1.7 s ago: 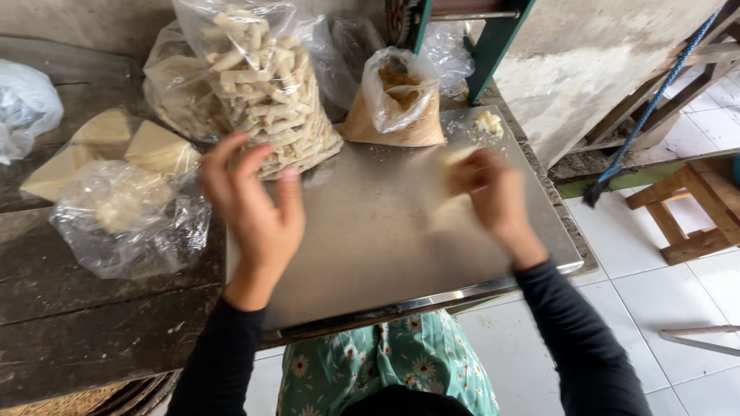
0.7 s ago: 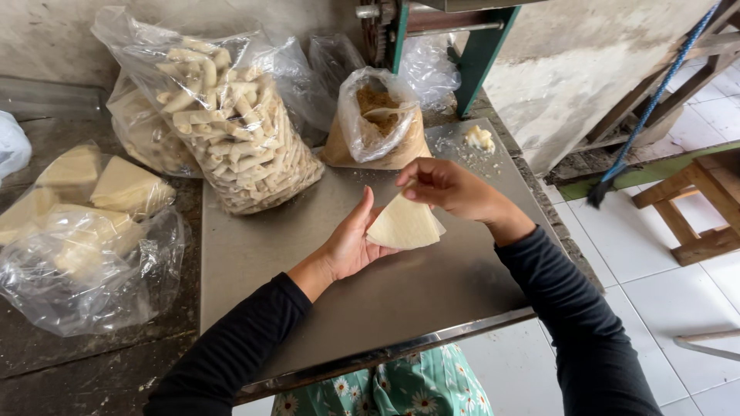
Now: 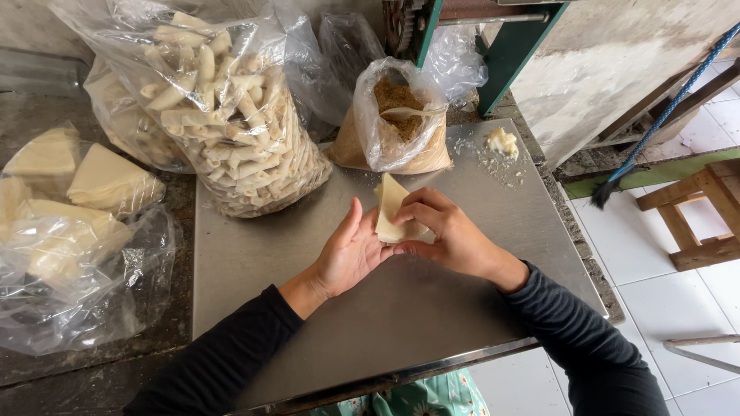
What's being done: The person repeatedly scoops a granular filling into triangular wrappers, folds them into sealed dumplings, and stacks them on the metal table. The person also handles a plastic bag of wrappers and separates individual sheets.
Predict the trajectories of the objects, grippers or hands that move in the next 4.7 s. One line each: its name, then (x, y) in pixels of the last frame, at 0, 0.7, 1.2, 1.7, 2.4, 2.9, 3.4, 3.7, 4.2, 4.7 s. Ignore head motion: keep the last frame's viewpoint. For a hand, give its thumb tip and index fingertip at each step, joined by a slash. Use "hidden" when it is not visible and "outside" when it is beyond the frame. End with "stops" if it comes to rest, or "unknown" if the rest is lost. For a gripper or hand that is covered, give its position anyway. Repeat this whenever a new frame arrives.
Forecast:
stack of triangular wrappers: (395, 213) (395, 214) (402, 230) (404, 229) (406, 229) (403, 221) (407, 237) (409, 234) (409, 234) (405, 223)
thin triangular wrapper sheet: hidden hidden (432, 206) (487, 155) (482, 162) (489, 175) stops
thin triangular wrapper sheet: hidden hidden hidden hidden hidden hidden (419, 220) (507, 159) (476, 171) (490, 180)
left hand: (353, 197)/(409, 201) (395, 238)/(407, 210) (394, 232)/(406, 220) (392, 231)/(406, 221) (391, 230)/(408, 219) (399, 248)/(412, 222) (404, 241)/(414, 226) (397, 238)/(410, 227) (398, 239)/(410, 228) (401, 251)/(415, 224)
right hand: (403, 248)/(397, 221) (409, 228)/(403, 224) (435, 210)/(429, 203) (491, 170)/(478, 162) (469, 187)/(465, 175) (421, 250)/(416, 231) (423, 233)/(419, 223) (500, 166)/(491, 155) (487, 193)/(472, 172) (427, 241)/(423, 212)

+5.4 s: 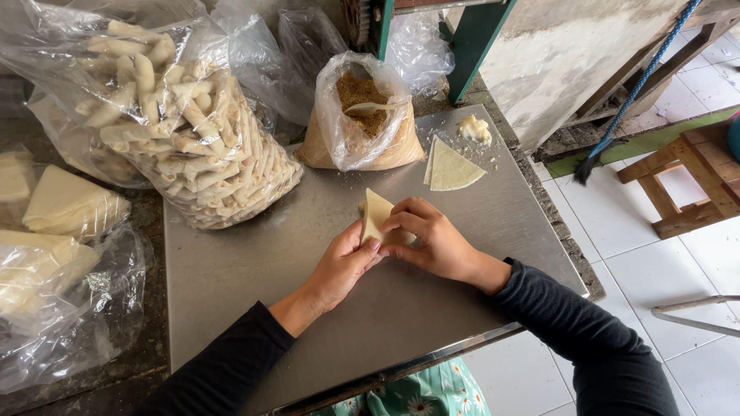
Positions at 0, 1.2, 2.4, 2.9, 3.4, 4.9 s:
stack of triangular wrappers: (379, 218) (389, 230) (383, 228) (389, 229) stops
thin triangular wrapper sheet: hidden hidden (384, 222) (491, 139) (455, 169) (459, 184)
right hand: (388, 248)/(386, 229) (471, 161)/(457, 153) (397, 233)/(394, 231) (496, 140)/(484, 133) (468, 179)/(456, 177) (484, 165)/(472, 163)

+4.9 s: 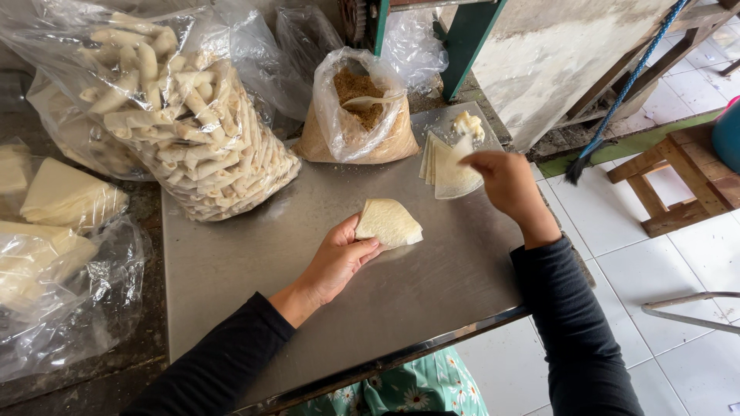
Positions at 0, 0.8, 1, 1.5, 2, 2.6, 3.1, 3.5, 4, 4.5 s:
thin triangular wrapper sheet: (460, 163) (489, 140) (454, 168) (448, 168) (448, 168) (439, 163) (439, 163) hidden hidden hidden
thin triangular wrapper sheet: hidden hidden hidden hidden hidden hidden (422, 178) (451, 172) (451, 171) (461, 176)
right hand: (475, 160)/(463, 157) (505, 134)/(499, 127) (468, 157)/(459, 158) (461, 173)/(453, 174) (463, 177)/(451, 174) (390, 251)/(387, 227) (455, 166)/(444, 160) (475, 171)/(458, 172) (470, 182)/(458, 181) (401, 245)/(398, 221)

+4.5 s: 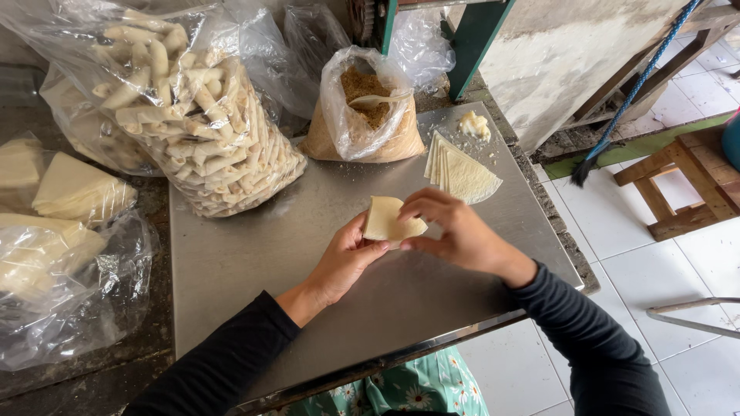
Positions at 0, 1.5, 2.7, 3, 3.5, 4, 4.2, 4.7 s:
thin triangular wrapper sheet: hidden hidden (390, 219) (388, 219) (389, 220) (485, 162) (472, 176) (494, 169)
right hand: (408, 245)/(405, 221) (492, 191)/(470, 183) (402, 234)/(398, 227) (400, 233)/(395, 229) (394, 251)/(398, 233) (486, 168)/(474, 157) (496, 175)/(475, 165) (510, 158)/(500, 150)

